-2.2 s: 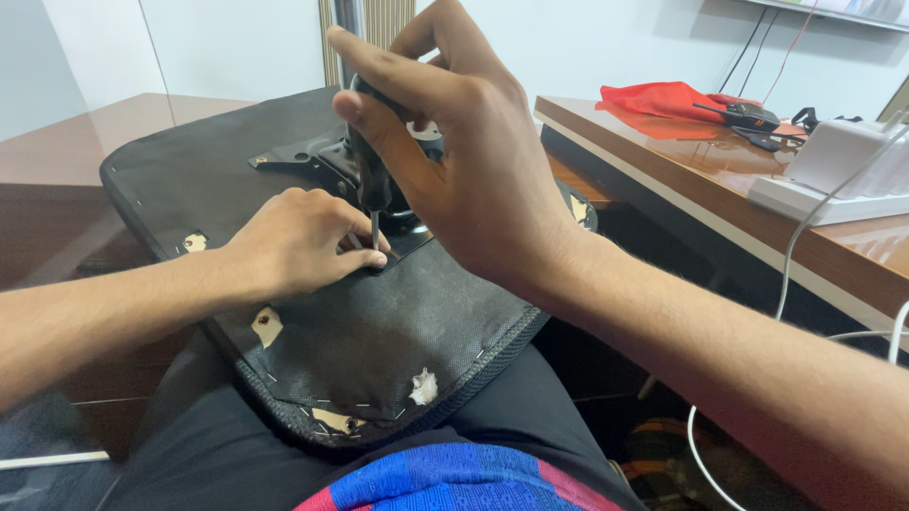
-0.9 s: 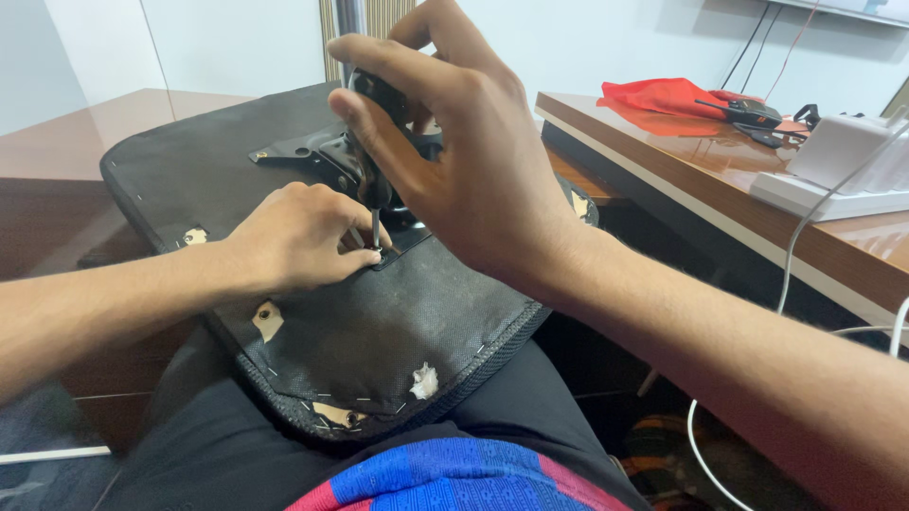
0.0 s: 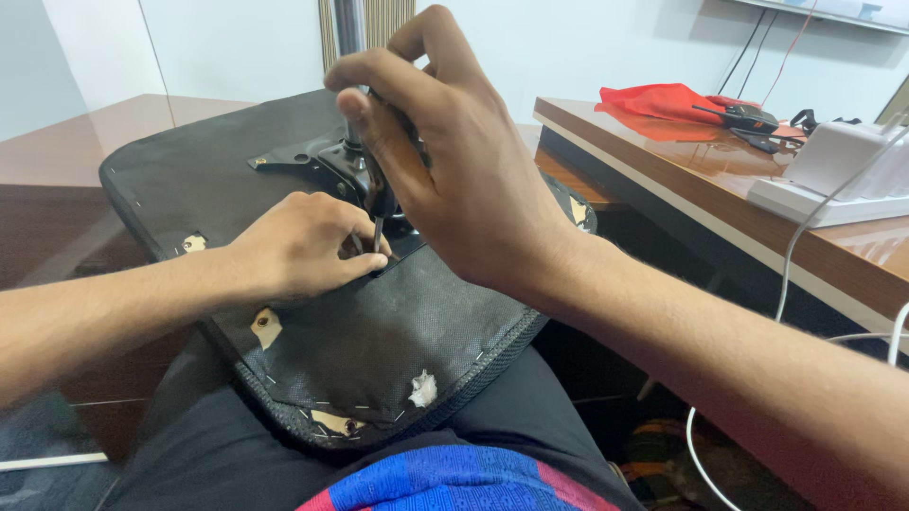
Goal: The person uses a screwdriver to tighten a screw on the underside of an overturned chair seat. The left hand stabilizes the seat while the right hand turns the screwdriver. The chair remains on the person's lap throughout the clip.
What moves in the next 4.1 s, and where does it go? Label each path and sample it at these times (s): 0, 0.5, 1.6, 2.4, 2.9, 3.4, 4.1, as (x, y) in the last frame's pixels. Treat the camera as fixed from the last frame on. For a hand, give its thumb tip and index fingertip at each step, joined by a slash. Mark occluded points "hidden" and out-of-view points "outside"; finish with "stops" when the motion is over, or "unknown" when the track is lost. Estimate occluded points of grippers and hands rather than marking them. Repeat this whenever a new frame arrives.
right hand: (352, 99)/(344, 87) (352, 123)/(350, 85) (347, 123)/(353, 77) (341, 123)/(349, 112) (339, 133)/(338, 75) (366, 139)/(362, 110) (362, 122)/(341, 80)

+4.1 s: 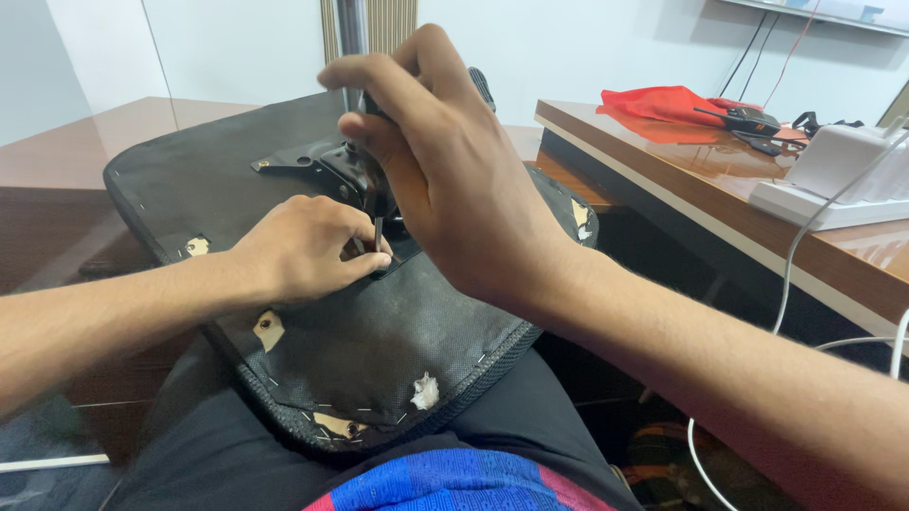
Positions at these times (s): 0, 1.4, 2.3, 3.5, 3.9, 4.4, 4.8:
black-handled screwdriver: (378, 177) (394, 170) (396, 180) (385, 181) (384, 178) (397, 174) (391, 175)
right hand: (362, 128)/(341, 87) (362, 161)/(362, 137) (384, 118)/(365, 94) (354, 106)/(368, 112) (338, 118)/(354, 91) (389, 121)/(385, 113) (352, 118)/(372, 107)

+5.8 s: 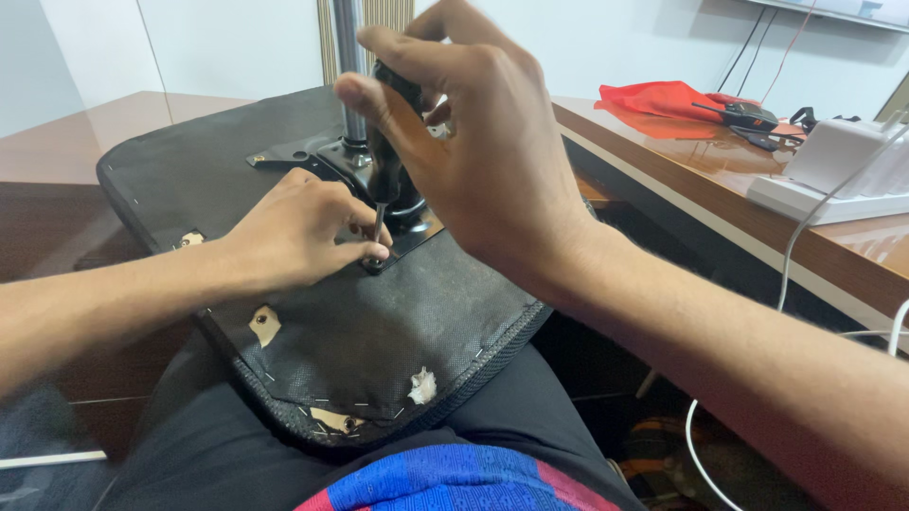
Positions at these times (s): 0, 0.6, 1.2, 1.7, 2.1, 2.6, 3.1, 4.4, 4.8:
right hand: (342, 95)/(358, 34) (354, 90)/(353, 29) (333, 88)/(332, 48) (355, 92)/(359, 57) (355, 96)/(365, 94) (346, 102)/(370, 51) (366, 86)/(390, 110) (347, 138)/(362, 95) (348, 98)/(370, 80)

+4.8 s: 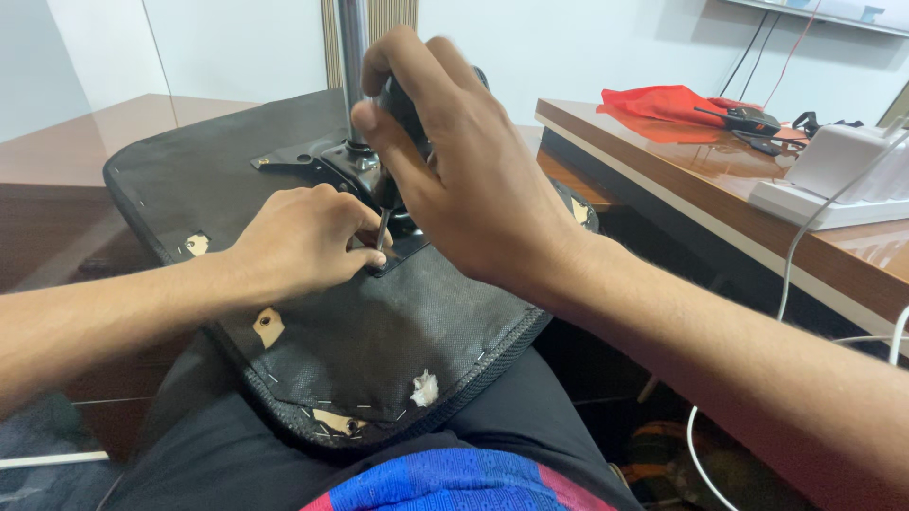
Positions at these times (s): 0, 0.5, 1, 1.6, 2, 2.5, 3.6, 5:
black-handled screwdriver: (392, 168) (388, 156) (394, 154) (394, 157) (401, 156) (400, 162) (409, 157) (450, 156)
left hand: (379, 264)/(376, 255) (382, 266)/(371, 253) (384, 265)/(361, 249) (375, 266)/(367, 256) (378, 266)/(365, 257) (379, 265)/(367, 255) (379, 265)/(369, 258) (739, 422)/(892, 341)
right hand: (351, 103)/(373, 85) (355, 106)/(363, 55) (360, 95)/(382, 59) (359, 103)/(385, 71) (352, 116)/(388, 55) (370, 106)/(397, 102) (385, 78)/(387, 60) (468, 61)/(460, 75)

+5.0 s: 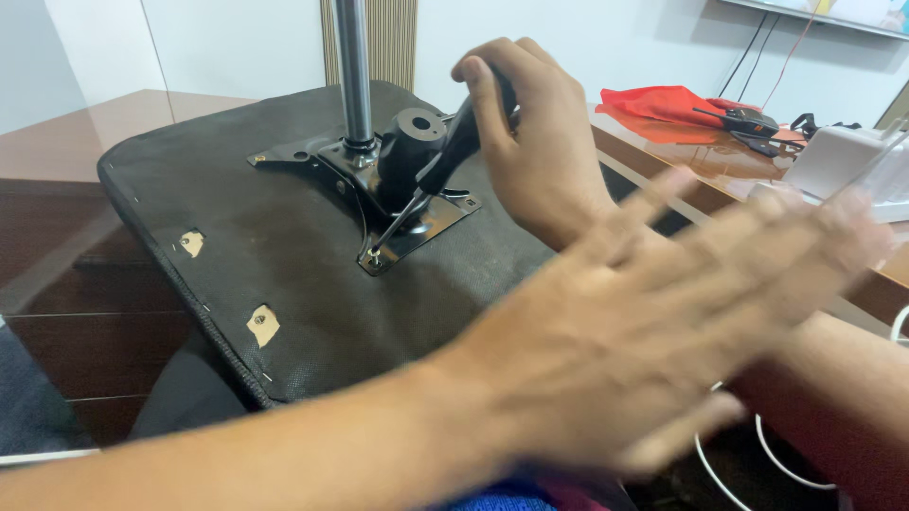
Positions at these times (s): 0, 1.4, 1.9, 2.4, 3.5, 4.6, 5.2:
black-handled screwdriver: (450, 156) (425, 158) (419, 157) (420, 165) (405, 157) (398, 156) (397, 149)
left hand: (735, 420)/(885, 341) (374, 228)/(386, 227) (377, 265)/(377, 255) (379, 264)/(389, 250) (376, 262)/(378, 257) stops
right hand: (470, 61)/(461, 75) (429, 76)/(419, 41) (423, 75)/(415, 66) (424, 71)/(419, 66) (381, 114)/(406, 71) (387, 75)/(390, 40) (403, 80)/(398, 30)

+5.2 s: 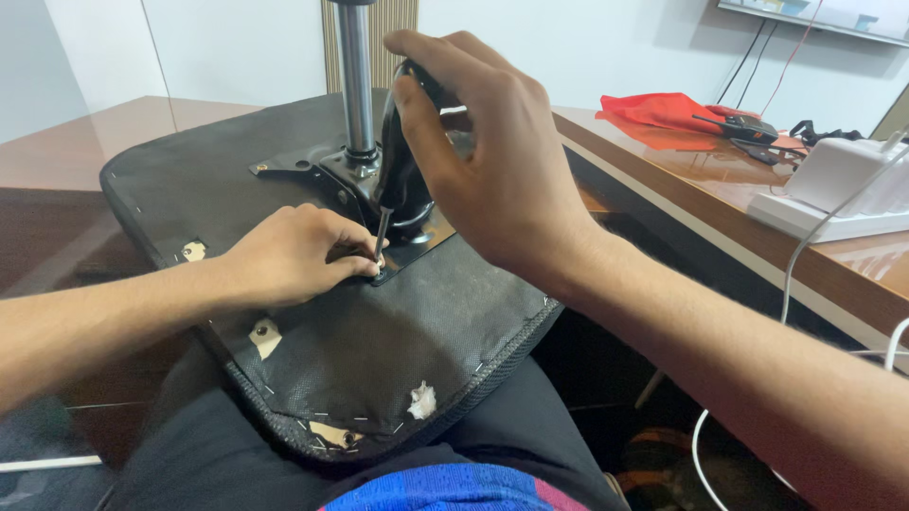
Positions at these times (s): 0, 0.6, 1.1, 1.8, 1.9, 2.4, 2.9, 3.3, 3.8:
left hand: (377, 268)/(379, 263) (364, 272)/(385, 262) (373, 272)/(381, 263) (375, 270)/(384, 259) (375, 270)/(382, 259) (379, 272)/(389, 260) (377, 265)/(372, 264) (371, 265)/(367, 262) (595, 484)/(660, 503)
right hand: (403, 93)/(398, 43) (388, 98)/(398, 49) (383, 82)/(386, 47) (387, 94)/(381, 65) (387, 93)/(376, 58) (368, 108)/(379, 51) (377, 108)/(387, 54) (387, 118)/(400, 88) (392, 112)/(411, 78)

